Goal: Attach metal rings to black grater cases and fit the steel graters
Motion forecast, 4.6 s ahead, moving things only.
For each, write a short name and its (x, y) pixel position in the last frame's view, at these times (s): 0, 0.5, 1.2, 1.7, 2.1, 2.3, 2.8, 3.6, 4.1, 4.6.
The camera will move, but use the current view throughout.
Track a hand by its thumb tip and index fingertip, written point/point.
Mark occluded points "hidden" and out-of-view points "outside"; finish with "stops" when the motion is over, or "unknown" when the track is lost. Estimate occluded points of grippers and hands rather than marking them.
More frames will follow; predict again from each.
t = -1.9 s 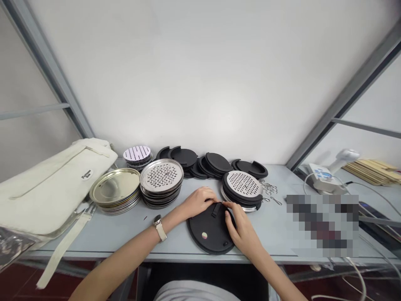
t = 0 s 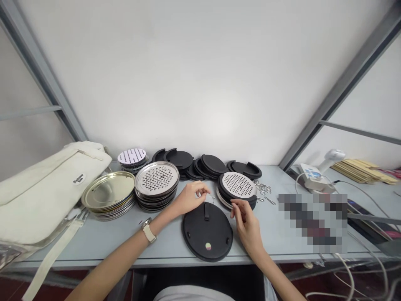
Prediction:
left hand: (203, 194)/(210, 195) (204, 201)/(206, 203) (207, 202)/(207, 204) (204, 202)/(207, 204) (204, 201)/(206, 204) (205, 201)/(206, 204) (204, 200)/(206, 202) (205, 200)/(206, 202) (207, 201)/(206, 203) (206, 201)/(204, 205)
right hand: (235, 206)/(232, 204) (217, 197)/(213, 199) (221, 203)/(210, 201) (218, 208)/(211, 197) (220, 204)/(215, 194) (218, 207)/(213, 194) (218, 205)/(214, 194) (216, 210)/(211, 198) (217, 210)/(211, 200) (217, 209)/(211, 201)

